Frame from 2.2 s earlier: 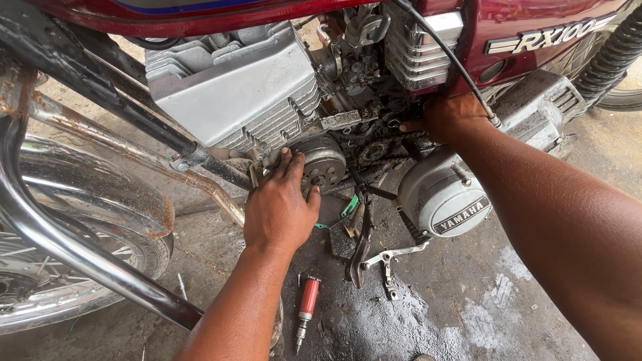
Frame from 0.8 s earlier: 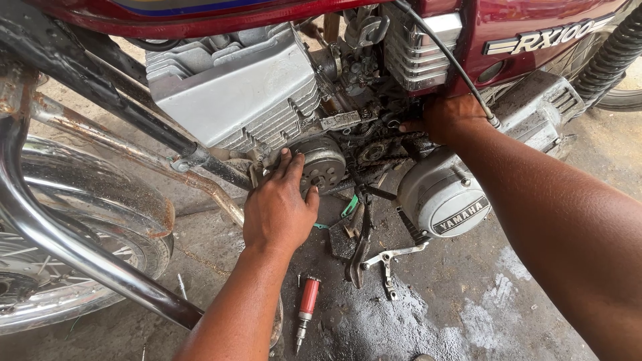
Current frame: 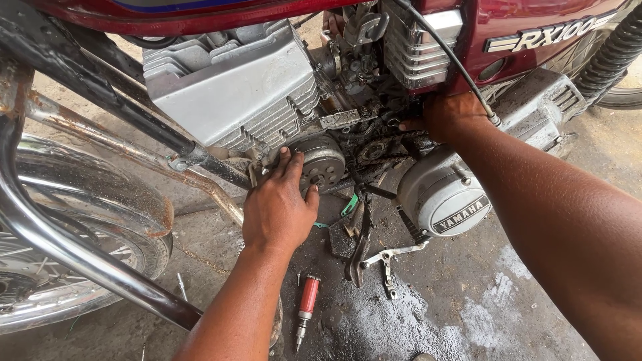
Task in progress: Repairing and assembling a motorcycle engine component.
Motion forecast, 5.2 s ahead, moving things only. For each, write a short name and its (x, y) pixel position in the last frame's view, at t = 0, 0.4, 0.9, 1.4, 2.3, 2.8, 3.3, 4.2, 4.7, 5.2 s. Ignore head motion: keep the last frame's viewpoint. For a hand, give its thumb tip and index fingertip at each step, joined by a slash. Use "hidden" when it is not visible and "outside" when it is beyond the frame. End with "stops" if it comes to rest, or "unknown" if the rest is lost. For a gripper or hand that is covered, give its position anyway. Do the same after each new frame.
right hand: (400, 131)/(431, 103) (400, 131)/(431, 107) (399, 130)/(431, 105) (399, 130)/(430, 104) (399, 132)/(430, 107) (401, 132)/(429, 110) (402, 130)/(436, 117) stops

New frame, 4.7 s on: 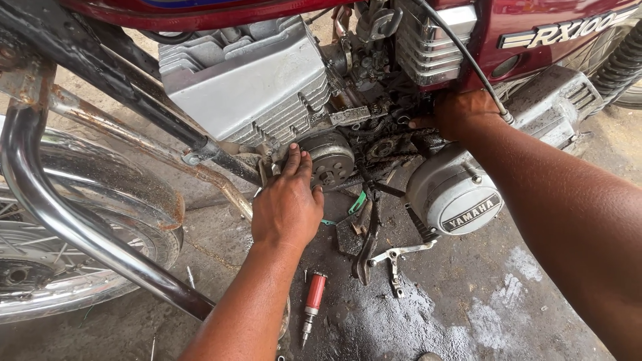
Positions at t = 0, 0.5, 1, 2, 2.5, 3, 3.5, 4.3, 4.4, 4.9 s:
right hand: (410, 128)/(447, 114) (411, 130)/(447, 113) (411, 129)/(447, 112) (410, 128)/(444, 103) (410, 129)/(442, 100) (410, 128)/(440, 99) (412, 130)/(443, 103) (410, 126)/(443, 96) (409, 126)/(443, 99) (412, 126)/(440, 94)

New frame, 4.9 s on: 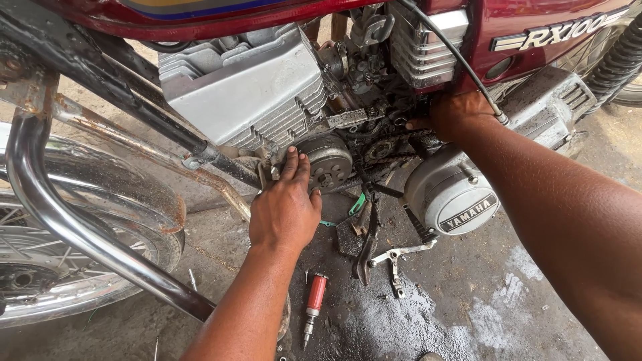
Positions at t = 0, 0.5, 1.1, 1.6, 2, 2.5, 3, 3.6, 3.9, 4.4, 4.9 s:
right hand: (409, 127)/(437, 95) (407, 128)/(434, 97) (406, 129)/(438, 104) (406, 129)/(431, 99) (406, 129)/(433, 101) (406, 129)/(441, 116) (403, 129)/(436, 111) (404, 128)/(439, 106) (405, 128)/(442, 112) (406, 127)/(442, 114) (406, 128)/(443, 117)

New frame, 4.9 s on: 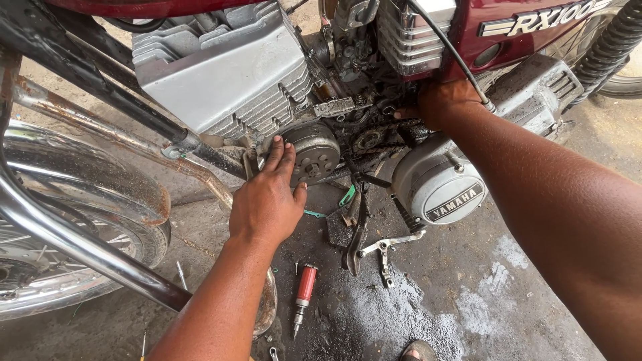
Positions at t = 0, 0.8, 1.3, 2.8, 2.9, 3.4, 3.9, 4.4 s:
right hand: (396, 119)/(434, 108) (395, 117)/(429, 94) (397, 118)/(425, 84) (395, 116)/(428, 84) (396, 117)/(429, 84) (396, 116)/(427, 83) (396, 117)/(428, 88) (396, 117)/(427, 90)

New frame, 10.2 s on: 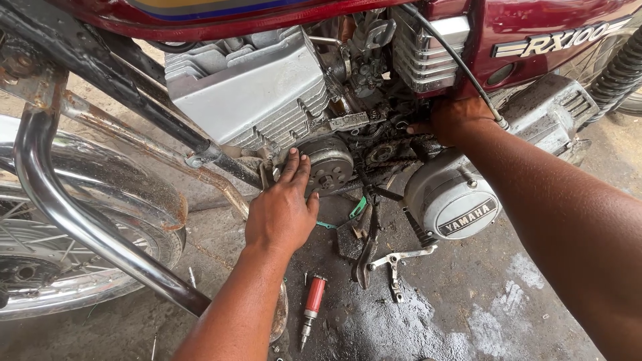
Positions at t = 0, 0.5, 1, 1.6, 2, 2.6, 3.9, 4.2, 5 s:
silver Yamaha engine side cover: (485, 170) (485, 170) (485, 170) (485, 170) (485, 170) (485, 170) (572, 171) (524, 187) (413, 166)
steel ring spanner: hidden hidden hidden hidden hidden (367, 175) (312, 355) stops
left hand: (311, 195)/(301, 157) (312, 196)/(302, 157) (313, 195)/(303, 157) (313, 194)/(303, 156) (314, 194)/(305, 157) (306, 190)/(308, 154) (501, 238)/(414, 212) (442, 240)/(362, 202) (351, 206)/(298, 177)
right hand: (408, 131)/(438, 103) (407, 134)/(434, 101) (408, 133)/(437, 101) (408, 134)/(437, 104) (440, 124)/(442, 113) (386, 183)/(394, 184) (612, 105)/(599, 115) (568, 142)/(550, 167) (445, 144)/(452, 156)

